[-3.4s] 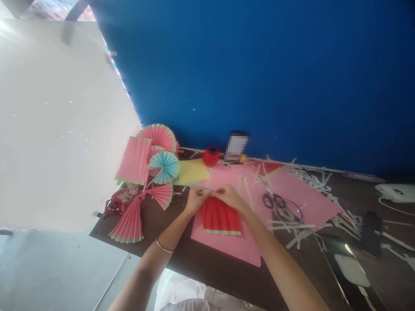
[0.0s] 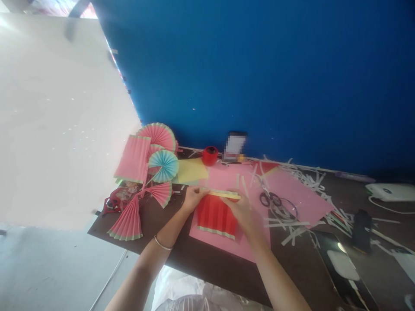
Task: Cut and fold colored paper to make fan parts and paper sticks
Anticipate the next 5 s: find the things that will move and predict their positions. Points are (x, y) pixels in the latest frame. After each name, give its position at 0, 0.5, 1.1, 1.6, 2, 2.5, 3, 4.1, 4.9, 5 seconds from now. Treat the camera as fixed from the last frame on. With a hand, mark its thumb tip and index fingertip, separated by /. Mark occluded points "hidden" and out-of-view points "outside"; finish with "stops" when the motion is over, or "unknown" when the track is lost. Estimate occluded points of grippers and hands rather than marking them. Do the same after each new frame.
red pleated paper with yellow-green edges: (217, 214) (218, 215) (219, 213) (221, 214) (222, 218) (220, 218) (221, 221) (230, 213) stops
left hand: (209, 190)/(207, 193) (212, 193)/(210, 191) (209, 191)/(207, 193) (211, 193)/(209, 193) (217, 198)/(213, 192) (212, 193)/(210, 189) (215, 197)/(212, 189) (212, 197)/(213, 197) stops
right hand: (224, 198)/(225, 190) (225, 196)/(227, 192) (230, 196)/(228, 194) (237, 195)/(240, 190) (228, 196)/(232, 190) (235, 197)/(232, 195) (238, 199)/(235, 199) (242, 209)/(237, 203) (250, 197)/(249, 192) (249, 197)/(248, 193)

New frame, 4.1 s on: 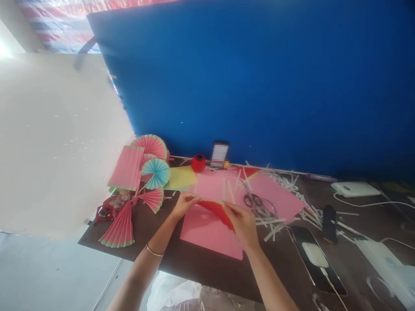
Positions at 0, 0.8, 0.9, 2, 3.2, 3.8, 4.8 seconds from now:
red pleated paper with yellow-green edges: (215, 212) (218, 214) (217, 216) (202, 194) (208, 202) (200, 191) (204, 202)
left hand: (200, 198)/(201, 199) (200, 198)/(202, 194) (199, 196)/(201, 192) (201, 206)/(206, 202) (192, 196)/(193, 196) (191, 193)/(189, 187) (195, 194)/(194, 188)
right hand: (224, 206)/(220, 201) (232, 196)/(232, 193) (231, 197)/(231, 194) (236, 206)/(235, 209) (240, 207)/(241, 205) stops

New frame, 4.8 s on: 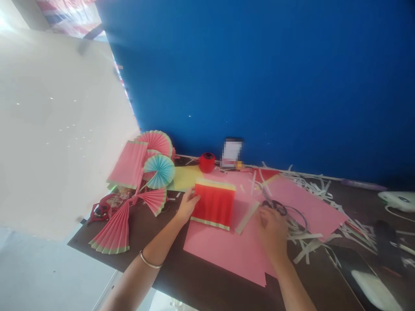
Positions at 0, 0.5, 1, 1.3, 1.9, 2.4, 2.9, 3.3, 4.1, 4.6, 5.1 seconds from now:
red pleated paper with yellow-green edges: (213, 205) (209, 196) (209, 209) (217, 217) (222, 220) (217, 214) stops
yellow paper strip: hidden hidden (288, 207) (269, 197) (226, 214) (222, 213) (215, 213) (214, 213) (215, 213) (215, 211) (221, 209)
left hand: (201, 195)/(201, 189) (200, 193)/(196, 188) (203, 195)/(204, 192) (208, 200)/(206, 196) (216, 215)/(222, 204) (217, 217)/(226, 215) (222, 223)/(229, 221) (222, 223)/(227, 222) (221, 223)/(226, 223) (221, 223)/(226, 223) (216, 213)/(221, 215)

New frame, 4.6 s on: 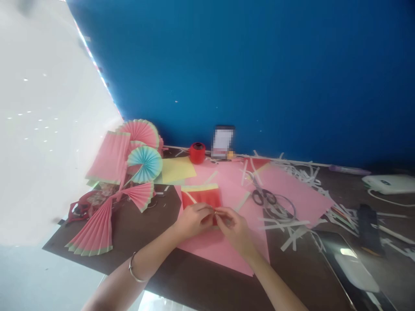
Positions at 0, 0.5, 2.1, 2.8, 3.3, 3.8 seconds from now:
red pleated paper with yellow-green edges: (201, 206) (201, 206) (209, 223) (209, 221) (209, 221) (205, 221)
yellow paper strip: (200, 206) (205, 204) (258, 202) (273, 221) (234, 205) (219, 208)
left hand: (210, 215)/(216, 215) (205, 205)/(210, 207) (224, 208)/(223, 211) (217, 222)/(216, 203) (225, 236)/(223, 205) (226, 235)/(221, 209)
right hand: (217, 215)/(214, 210) (220, 211)/(218, 209) (282, 199)/(277, 201) (275, 201)/(272, 197) (224, 191)/(225, 190) (207, 191)/(212, 191)

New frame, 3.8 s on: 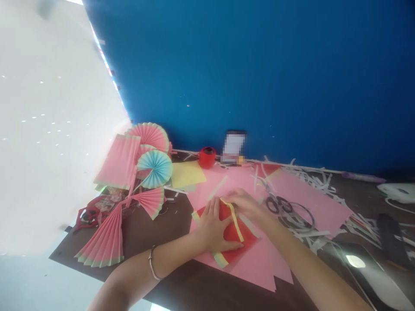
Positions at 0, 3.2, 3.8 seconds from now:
right hand: (221, 199)/(226, 198) (228, 204)/(236, 204) (230, 205)/(237, 204)

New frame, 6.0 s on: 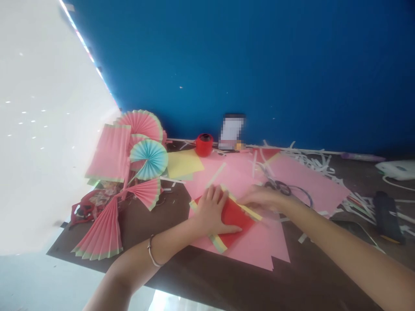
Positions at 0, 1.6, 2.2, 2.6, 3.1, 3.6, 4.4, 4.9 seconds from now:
yellow paper strip: (244, 207) (243, 190) (240, 196) (239, 203) (237, 206) (239, 205) stops
left hand: (244, 231)/(229, 190) (242, 231)/(236, 199) (243, 231)/(237, 199) (241, 226)/(225, 190) (235, 214)/(227, 188) (236, 214)/(227, 188) (237, 218)/(234, 190) (236, 219)/(236, 196)

